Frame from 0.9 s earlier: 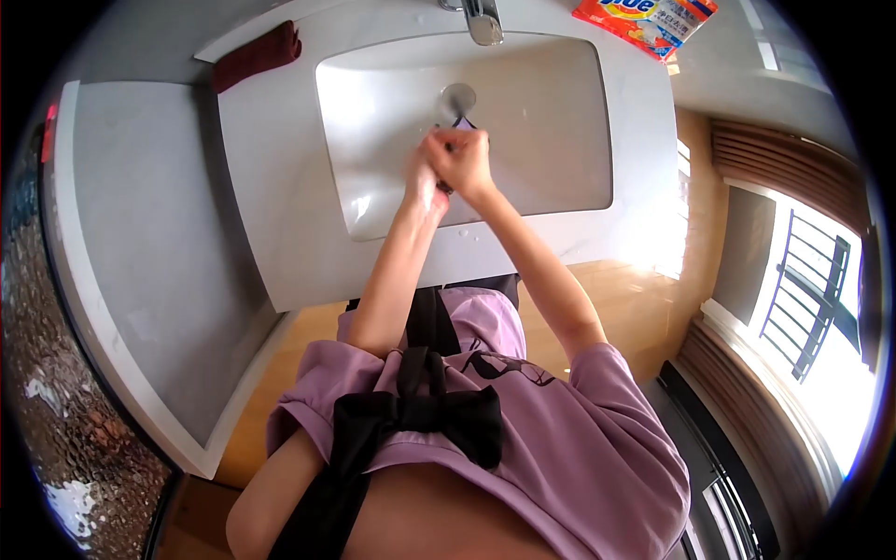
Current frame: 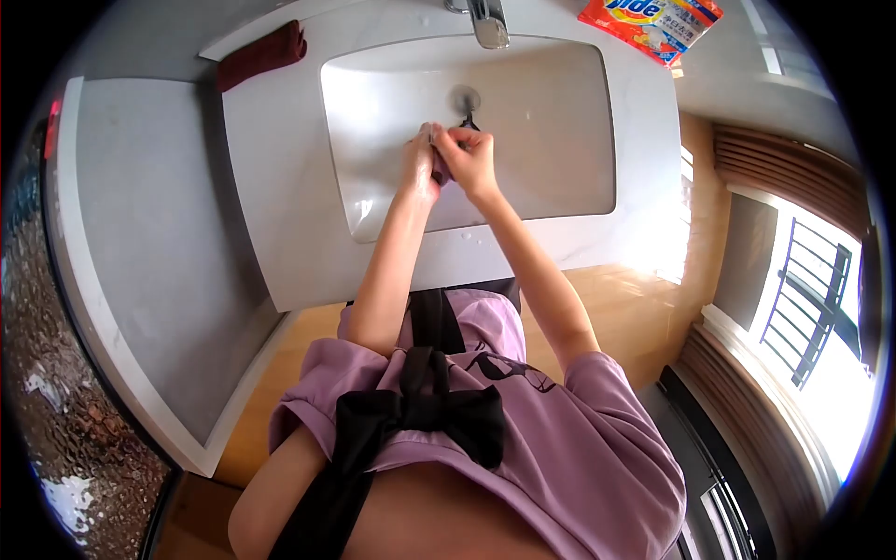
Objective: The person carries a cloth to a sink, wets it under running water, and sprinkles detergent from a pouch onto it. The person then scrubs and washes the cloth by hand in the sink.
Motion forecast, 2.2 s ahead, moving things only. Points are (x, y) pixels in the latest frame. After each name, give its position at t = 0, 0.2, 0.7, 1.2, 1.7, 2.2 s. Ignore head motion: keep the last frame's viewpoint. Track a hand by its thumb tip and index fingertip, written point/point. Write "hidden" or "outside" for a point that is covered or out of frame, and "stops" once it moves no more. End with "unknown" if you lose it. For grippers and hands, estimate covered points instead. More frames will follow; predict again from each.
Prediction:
purple cloth with dark trim: (449, 157) (456, 142) (453, 128) (453, 133) (456, 150) (447, 153)
left hand: (430, 123)/(443, 133) (419, 114)/(428, 130) (420, 93)/(408, 107) (432, 115)/(419, 125) (421, 179)/(420, 173) (423, 157)/(419, 150)
right hand: (436, 128)/(439, 144) (465, 107)/(474, 112) (445, 81)/(467, 82) (453, 100)/(471, 98) (497, 138)/(493, 130) (455, 113)/(446, 85)

